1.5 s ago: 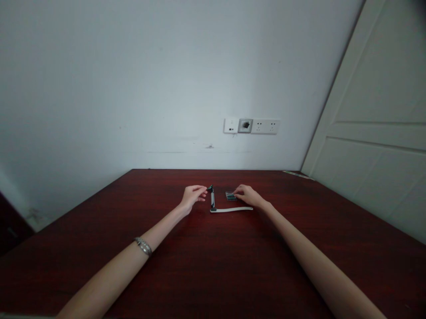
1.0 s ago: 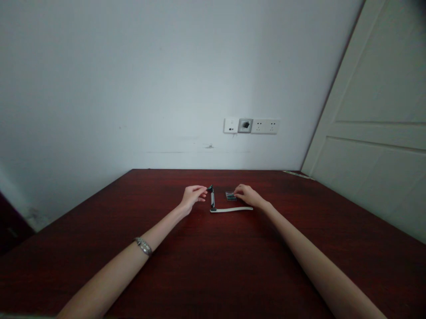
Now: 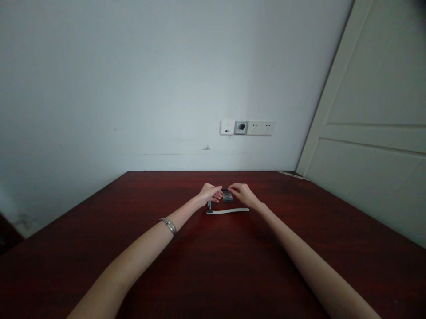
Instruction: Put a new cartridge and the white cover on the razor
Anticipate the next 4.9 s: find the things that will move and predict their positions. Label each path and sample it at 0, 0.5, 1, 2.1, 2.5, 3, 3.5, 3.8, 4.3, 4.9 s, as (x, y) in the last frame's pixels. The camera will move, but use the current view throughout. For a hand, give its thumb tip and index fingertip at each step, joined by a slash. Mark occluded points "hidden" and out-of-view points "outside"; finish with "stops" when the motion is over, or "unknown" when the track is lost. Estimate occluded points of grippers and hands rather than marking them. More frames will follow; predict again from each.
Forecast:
left hand: (223, 186)/(223, 193) (225, 188)/(226, 191) (224, 188)/(223, 192) (191, 180)/(195, 184) (190, 182)/(193, 187) stops

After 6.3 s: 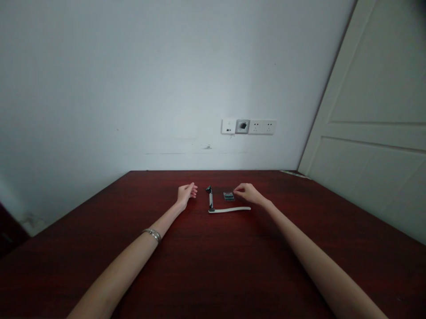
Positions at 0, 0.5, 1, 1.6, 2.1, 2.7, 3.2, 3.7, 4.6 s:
left hand: (195, 183)/(196, 188) (219, 189)/(221, 190) (231, 195)/(229, 197) (229, 195)/(229, 198) (229, 190)/(229, 193) (228, 192)/(230, 191) (226, 192)/(227, 192) (227, 193)/(227, 193) (231, 202)/(227, 182)
right hand: (236, 192)/(233, 193) (234, 200)/(232, 196) (234, 201)/(232, 196) (233, 199)/(231, 194) (234, 188)/(232, 189) (232, 191)/(230, 190) (231, 190)/(229, 190) (232, 191)/(230, 192) (235, 193)/(231, 196)

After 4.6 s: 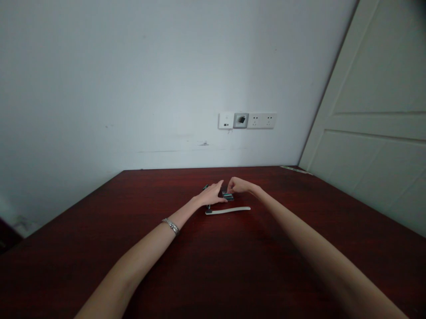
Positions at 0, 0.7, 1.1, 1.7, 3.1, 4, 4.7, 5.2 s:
black and silver razor: (208, 200) (208, 200) (208, 200) (208, 200) (208, 200) (201, 202) (274, 188) hidden
left hand: (228, 203)/(224, 181) (227, 202)/(226, 182) (227, 202)/(227, 185) (227, 202)/(227, 185) (194, 174)/(196, 177) (176, 177)/(177, 180) (220, 202)/(219, 202) (229, 206)/(226, 208)
right hand: (233, 192)/(229, 195) (231, 192)/(228, 194) (231, 191)/(227, 193) (230, 195)/(228, 195) (227, 189)/(226, 191) (205, 199)/(207, 194) (273, 191)/(272, 191) unknown

